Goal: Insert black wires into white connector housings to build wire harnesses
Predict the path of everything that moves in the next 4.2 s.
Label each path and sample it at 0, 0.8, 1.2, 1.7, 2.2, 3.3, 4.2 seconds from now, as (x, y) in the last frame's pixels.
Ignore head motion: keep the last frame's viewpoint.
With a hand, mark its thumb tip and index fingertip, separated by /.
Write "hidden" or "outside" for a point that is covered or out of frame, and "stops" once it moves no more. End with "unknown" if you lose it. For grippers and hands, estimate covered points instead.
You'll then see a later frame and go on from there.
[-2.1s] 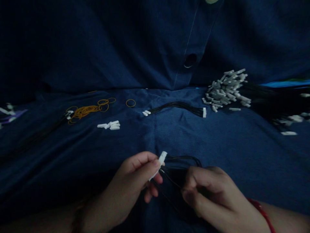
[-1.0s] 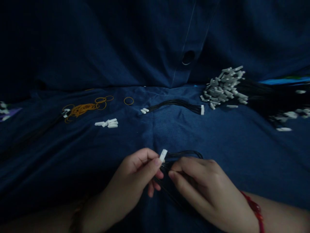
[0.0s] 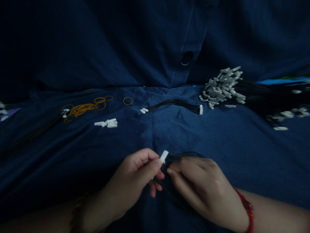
black wire harness with white connectors: (168, 159) (167, 161) (166, 159) (164, 158) (166, 160) (170, 167) (169, 166)
left hand: (163, 158)/(164, 169) (163, 159)/(166, 170) (165, 159)/(164, 170) (165, 160)/(164, 169) (168, 165)/(164, 172) (166, 162)/(166, 182) (167, 164)/(167, 180)
right hand: (173, 176)/(173, 184) (171, 181)/(172, 188) (171, 175)/(169, 181) (170, 169)/(170, 176) (169, 171)/(170, 173) (185, 181)/(181, 188) (181, 178)/(180, 186)

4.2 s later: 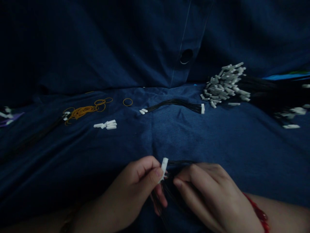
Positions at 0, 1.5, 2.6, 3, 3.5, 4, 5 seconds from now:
black wire harness with white connectors: (168, 168) (170, 167) (176, 164) (175, 168) (173, 171) (172, 167) (170, 166)
left hand: (166, 167)/(166, 184) (168, 167)/(168, 184) (169, 171)/(174, 172) (172, 176)/(174, 168) (173, 176)/(171, 176) (166, 165)/(165, 171) (167, 169)/(166, 176)
right hand: (181, 182)/(180, 191) (172, 184)/(176, 196) (180, 164)/(174, 159) (181, 167)/(174, 164) (178, 172)/(175, 176) (241, 197)/(217, 180) (179, 182)/(182, 192)

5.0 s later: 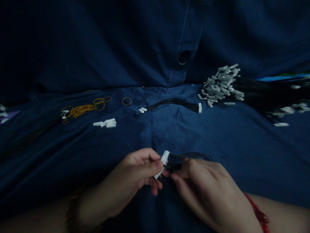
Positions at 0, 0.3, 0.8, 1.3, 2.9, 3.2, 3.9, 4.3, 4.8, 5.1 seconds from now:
black wire harness with white connectors: (169, 161) (169, 161) (177, 154) (172, 159) (174, 155) (171, 158) (169, 162) stops
left hand: (167, 164)/(165, 170) (168, 164)/(165, 172) (168, 162)/(169, 156) (170, 169)/(170, 169) (159, 151)/(162, 155) (163, 156)/(167, 165) (166, 161)/(169, 174) (166, 161)/(169, 175) stops
right hand: (178, 175)/(181, 185) (175, 175)/(179, 183) (189, 165)/(188, 173) (181, 171)/(179, 177) unknown

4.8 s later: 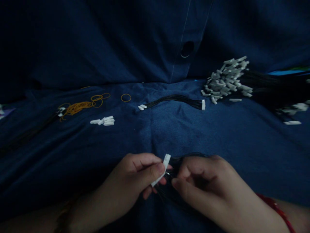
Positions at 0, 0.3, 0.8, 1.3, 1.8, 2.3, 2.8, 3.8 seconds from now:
black wire harness with white connectors: (170, 164) (171, 164) (171, 164) (171, 165) (169, 161) (178, 169) (169, 116) (174, 95)
left hand: (167, 164)/(168, 179) (168, 163)/(168, 179) (167, 165)/(167, 184) (167, 168)/(161, 191) (163, 155)/(165, 167) (169, 164)/(172, 173) (121, 121)/(125, 117) (147, 98)/(149, 99)
right hand: (180, 183)/(186, 197) (180, 182)/(185, 198) (177, 179)/(178, 193) (172, 180)/(176, 186) (184, 187)/(179, 193) (187, 182)/(176, 146) (212, 116)/(210, 118) (202, 100)/(201, 94)

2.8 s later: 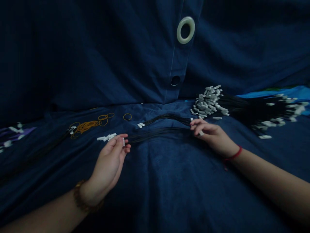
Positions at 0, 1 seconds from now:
black wire harness with white connectors: (162, 134) (167, 116)
left hand: (124, 138)/(128, 136) (145, 119)/(147, 120)
right hand: (196, 133)/(195, 135) (190, 120)/(189, 115)

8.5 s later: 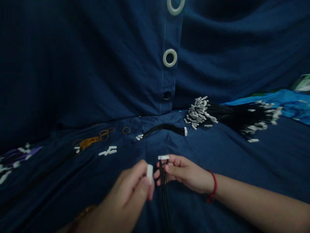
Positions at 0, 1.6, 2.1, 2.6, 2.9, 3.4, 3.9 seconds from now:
black wires with one white connector: (164, 184) (143, 177) (130, 207) (158, 209) (159, 205) stops
small white connector housing: (150, 173) hidden (170, 169) (160, 171) (156, 172) (157, 176) (157, 177)
left hand: (148, 175)/(150, 189) (142, 154)/(141, 148) (126, 158)/(127, 144) (152, 178)/(153, 171) (157, 182)/(161, 177) (155, 182)/(153, 180) (156, 181)/(153, 183)

